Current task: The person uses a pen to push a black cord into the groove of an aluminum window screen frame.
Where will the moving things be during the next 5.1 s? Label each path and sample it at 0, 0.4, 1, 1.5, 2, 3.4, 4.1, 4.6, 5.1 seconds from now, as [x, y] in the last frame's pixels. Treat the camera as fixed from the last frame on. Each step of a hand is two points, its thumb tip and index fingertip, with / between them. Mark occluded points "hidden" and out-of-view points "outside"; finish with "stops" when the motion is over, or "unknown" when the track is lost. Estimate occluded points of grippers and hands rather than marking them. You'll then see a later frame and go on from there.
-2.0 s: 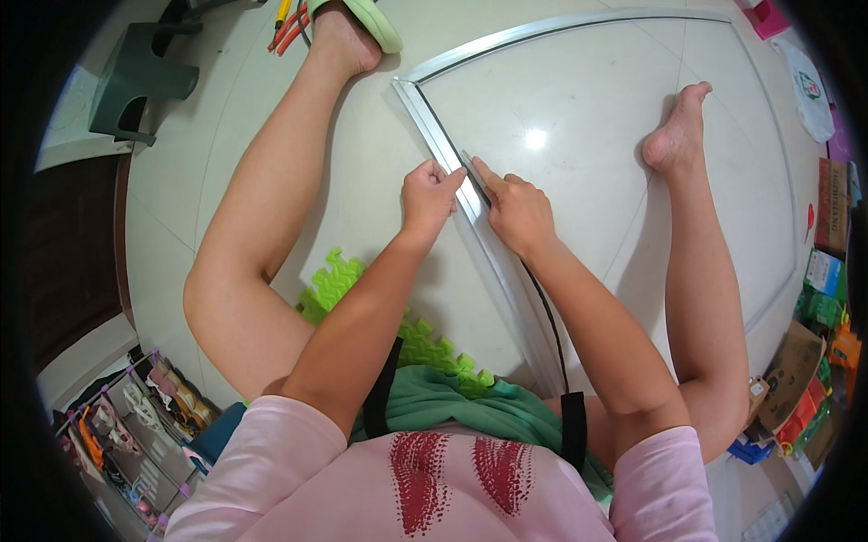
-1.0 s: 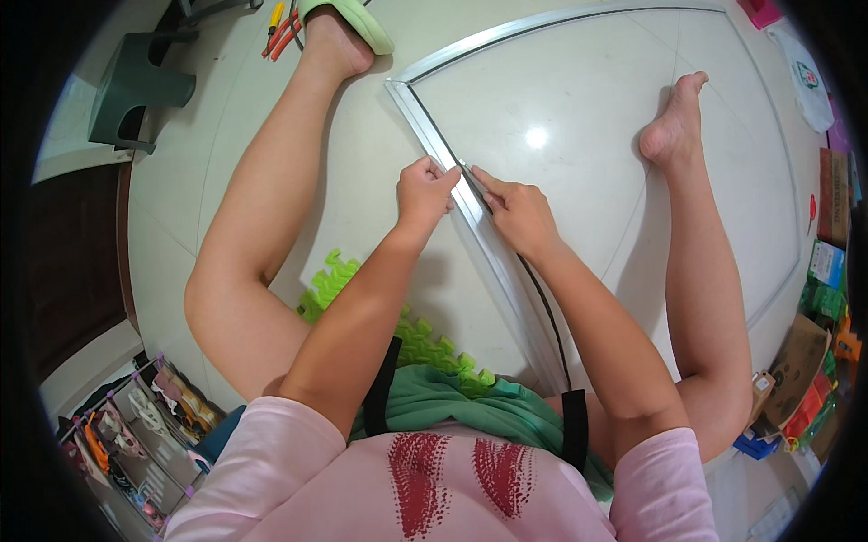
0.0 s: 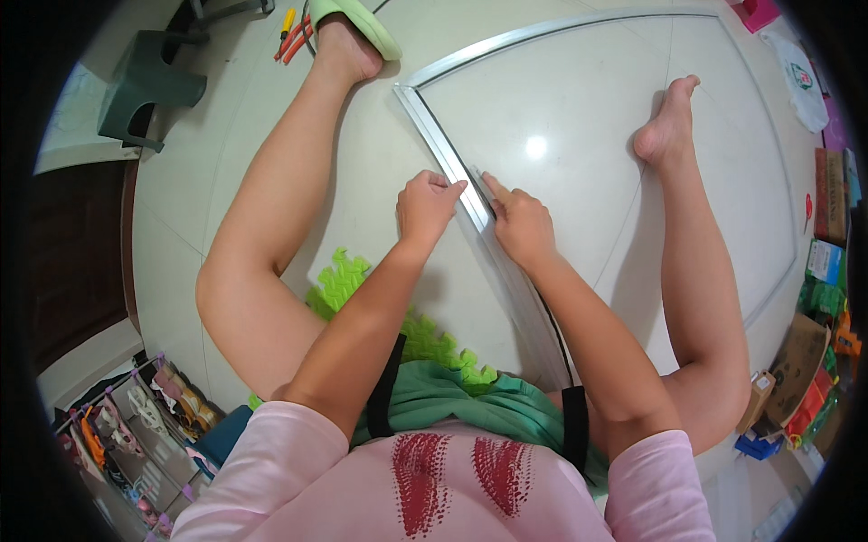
purple-handled screwdriver: [492, 194] [506, 207] [543, 238] [526, 188] [488, 141] [490, 164] [489, 154] [492, 157] [516, 146]
aluminum window screen frame: [617, 190] [614, 197] [634, 215] [624, 185] [608, 160] stops
long black rubber cord: [490, 207] [491, 211] [523, 211] [497, 181] [470, 152] [493, 183] stops
left hand: [462, 187]/[446, 194] [459, 182]/[444, 191] [494, 193]/[484, 204] [452, 156]/[454, 135] [453, 141]/[455, 126] [469, 155]/[456, 142] [469, 153]/[454, 143] [470, 151]/[435, 139] [470, 156]/[441, 121]
right hand: [499, 214]/[488, 181] [489, 222]/[513, 220] [523, 261]/[548, 265] [501, 202]/[511, 213] [476, 160]/[488, 170] [504, 178]/[483, 146] [497, 163]/[494, 148] [499, 164]/[504, 168] [521, 152]/[528, 144]

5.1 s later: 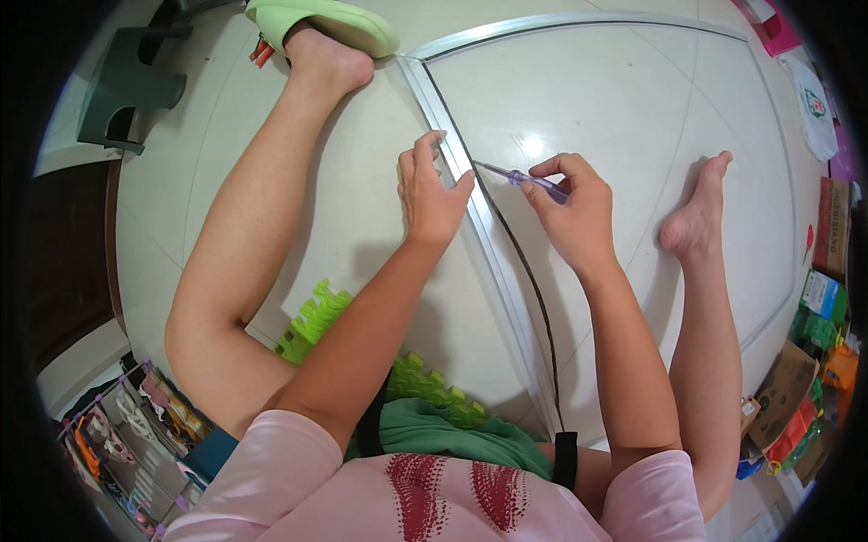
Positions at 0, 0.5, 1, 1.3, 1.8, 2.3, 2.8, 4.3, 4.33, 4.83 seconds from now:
purple-handled screwdriver: [525, 179] [531, 172] [524, 185] [514, 193] [504, 190] [496, 196] [501, 194] [496, 183] [493, 184] [500, 198]
left hand: [470, 179]/[438, 137] [475, 180]/[465, 158] [476, 179]/[464, 160] [473, 179]/[465, 157] [474, 177]/[462, 155] [473, 179]/[467, 158] [476, 180]/[468, 158] [474, 176]/[457, 151] stops
right hand: [530, 186]/[538, 177] [521, 160]/[519, 162] [509, 184]/[502, 167] [508, 211]/[496, 185] [516, 204]/[494, 177] [513, 216]/[488, 181] [515, 213]/[496, 173] [517, 207]/[490, 159] [516, 207]/[489, 160] [519, 223]/[492, 177]

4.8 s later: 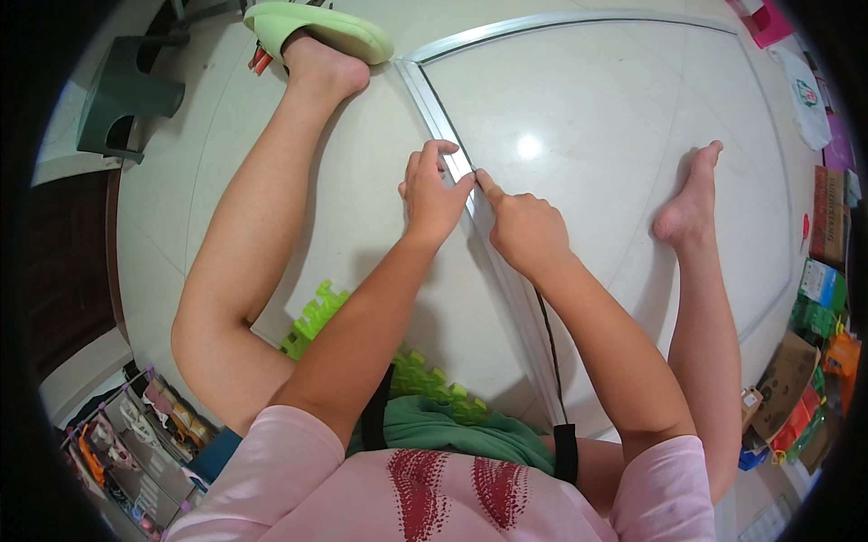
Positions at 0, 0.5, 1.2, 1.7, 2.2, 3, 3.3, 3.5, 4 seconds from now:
purple-handled screwdriver: [494, 196] [496, 201] [498, 198] [494, 201] [501, 211] [497, 212] [504, 213] [503, 211] [498, 209]
left hand: [471, 179]/[455, 154] [469, 178]/[454, 153] [472, 184]/[456, 154] [472, 185]/[458, 156] [473, 192]/[465, 167] stops
right hand: [513, 221]/[486, 177] [510, 218]/[490, 181] [519, 227]/[490, 179] [509, 220]/[485, 178] [506, 224]/[491, 189] [499, 225]/[487, 195] [500, 218]/[490, 192] stops

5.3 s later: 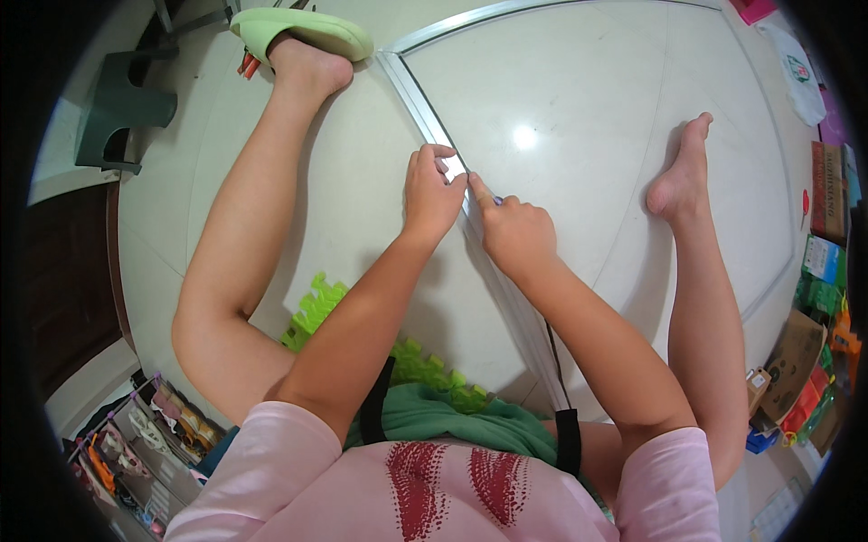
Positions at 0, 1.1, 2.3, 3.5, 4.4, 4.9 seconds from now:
purple-handled screwdriver: [495, 201] [494, 204] [502, 207] [503, 217] [504, 218] [504, 224]
long black rubber cord: [486, 209] [488, 208] [489, 216] [499, 232] stops
left hand: [462, 178]/[451, 156] [464, 176]/[449, 154] [460, 179]/[449, 155] [476, 197]/[458, 177] stops
right hand: [504, 220]/[477, 178] [501, 222]/[484, 182] [510, 226]/[483, 186] [514, 233]/[487, 193] [514, 236]/[486, 196] [511, 238]/[493, 200]

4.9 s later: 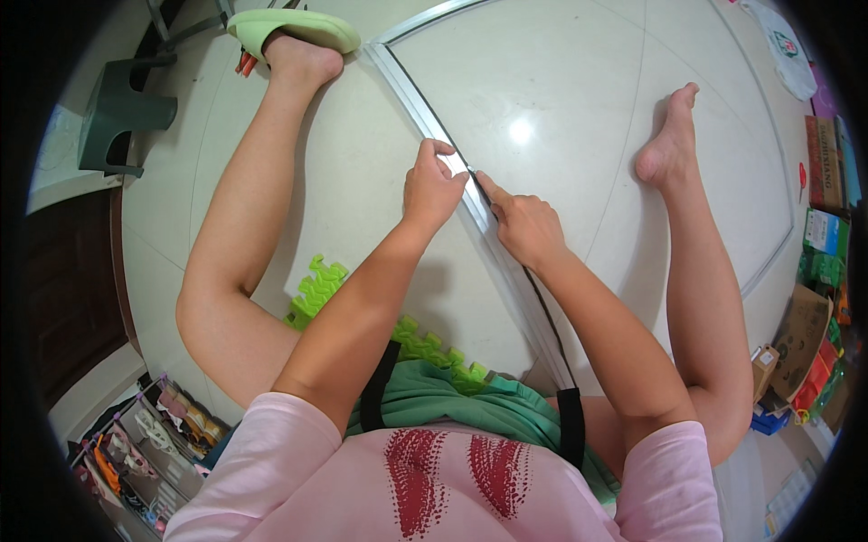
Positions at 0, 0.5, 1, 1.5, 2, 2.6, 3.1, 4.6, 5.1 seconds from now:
purple-handled screwdriver: [494, 198] [496, 196] [490, 197] [518, 230] [515, 211] [502, 219] [492, 155] [490, 161] [474, 122]
aluminum window screen frame: [604, 160] [602, 158] [603, 157] [610, 173] [612, 170] [602, 141] [600, 107] [610, 144] [610, 144]
long black rubber cord: [490, 206] [488, 205] [485, 202] [500, 226] [492, 189] [476, 195] [472, 183] [472, 171] [463, 167]
left hand: [462, 176]/[447, 155] [460, 177]/[445, 156] [461, 178]/[446, 157] [480, 221]/[464, 237] [478, 192]/[467, 207] [454, 182]/[454, 149] [462, 165]/[449, 129] [391, 195]/[384, 171] [348, 157]/[347, 136]
right hand: [501, 210]/[481, 176] [495, 206]/[480, 183] [497, 208]/[477, 177] [506, 250]/[531, 244] [500, 240]/[520, 233] [489, 238]/[501, 235] [489, 166]/[482, 166] [488, 175]/[489, 145] [473, 134]/[471, 105]

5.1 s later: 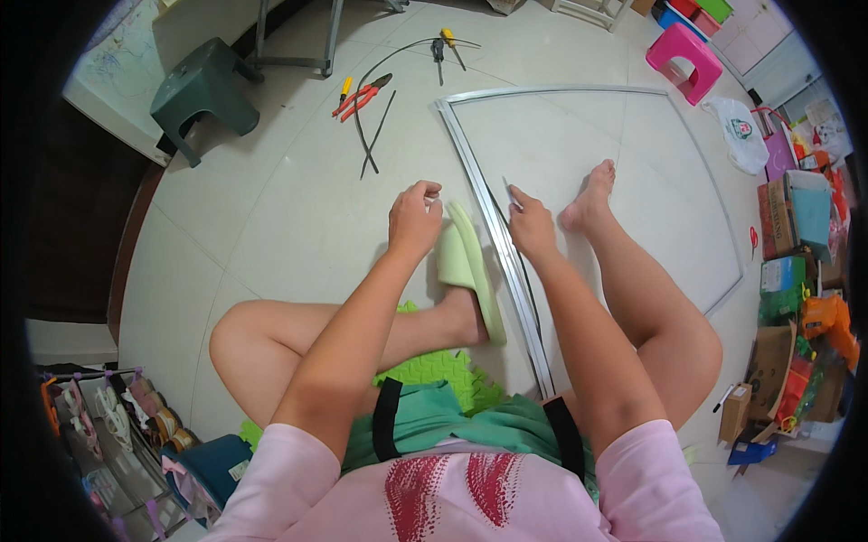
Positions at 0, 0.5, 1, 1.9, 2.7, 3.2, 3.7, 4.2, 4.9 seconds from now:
purple-handled screwdriver: [514, 198] [462, 125] [457, 124] [519, 227] [507, 218] [499, 212] [505, 214] [499, 211] [497, 211]
aluminum window screen frame: [594, 214] [570, 182] [563, 178] [581, 209] [587, 213] [575, 205] stops
long black rubber cord: [503, 226] [483, 188] [481, 183] [502, 233] [497, 247] [495, 233] stops
left hand: [437, 201]/[437, 188] [446, 135]/[444, 121] [451, 140]/[449, 123] [474, 186]/[477, 179] [489, 219]/[478, 215] [482, 203]/[475, 207] stops
right hand: [514, 204]/[512, 188] [461, 132]/[459, 118] [456, 138]/[457, 117] [509, 235]/[519, 213] [511, 222]/[505, 219] [504, 222]/[493, 201] stops

